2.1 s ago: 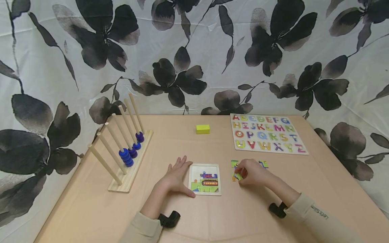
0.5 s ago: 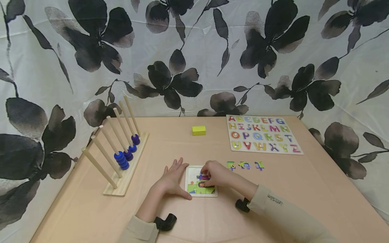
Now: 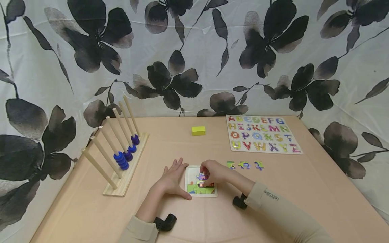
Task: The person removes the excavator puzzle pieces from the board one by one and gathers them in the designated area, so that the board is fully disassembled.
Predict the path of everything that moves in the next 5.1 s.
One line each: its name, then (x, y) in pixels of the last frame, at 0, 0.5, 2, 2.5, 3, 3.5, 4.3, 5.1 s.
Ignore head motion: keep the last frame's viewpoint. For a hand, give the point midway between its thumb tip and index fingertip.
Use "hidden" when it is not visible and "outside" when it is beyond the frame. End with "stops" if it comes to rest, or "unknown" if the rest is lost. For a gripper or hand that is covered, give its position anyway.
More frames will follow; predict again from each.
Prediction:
purple and red cross-shaped puzzle piece: (201, 178) (201, 177) (243, 176) (247, 177) stops
right hand: (200, 181) (199, 181) (244, 179) (248, 179) (247, 179) (228, 177) (206, 183) (208, 180)

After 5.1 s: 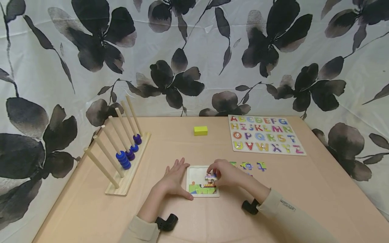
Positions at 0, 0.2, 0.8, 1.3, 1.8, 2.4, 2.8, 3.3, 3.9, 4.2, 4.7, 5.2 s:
purple striped puzzle piece: (211, 177) (214, 177) (231, 176) (251, 177) (262, 177) stops
right hand: (209, 181) (214, 179) (230, 179) (252, 178) (264, 179) (264, 180) (250, 177) (222, 178) (199, 183) (196, 184) stops

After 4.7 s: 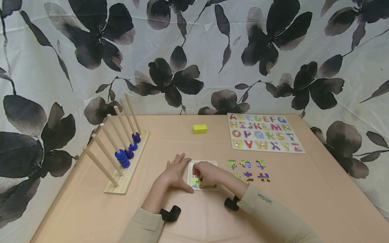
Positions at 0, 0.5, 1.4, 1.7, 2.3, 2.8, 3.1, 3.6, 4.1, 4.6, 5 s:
green and blue corner puzzle piece: (194, 182) (195, 182) (214, 180) (229, 188) (237, 193) stops
right hand: (196, 183) (196, 184) (216, 182) (231, 189) (238, 194) (233, 189) (222, 186) (204, 186) (204, 186) (205, 185) (206, 183)

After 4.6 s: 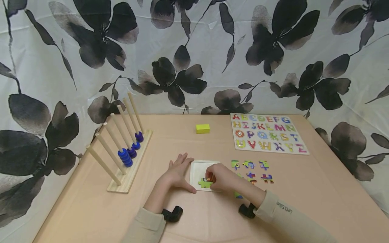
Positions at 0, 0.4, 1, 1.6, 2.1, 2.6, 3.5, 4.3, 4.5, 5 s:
green tabbed puzzle piece: (205, 183) (206, 183) (221, 181) (251, 190) (254, 194) stops
green and red corner puzzle piece: (214, 183) (214, 183) (214, 183) (214, 183) (214, 183) (214, 183) (215, 183) (215, 183) (214, 183) (224, 183)
right hand: (208, 185) (209, 183) (225, 183) (255, 190) (258, 195) (252, 191) (214, 185) (214, 186) (213, 185) (224, 185)

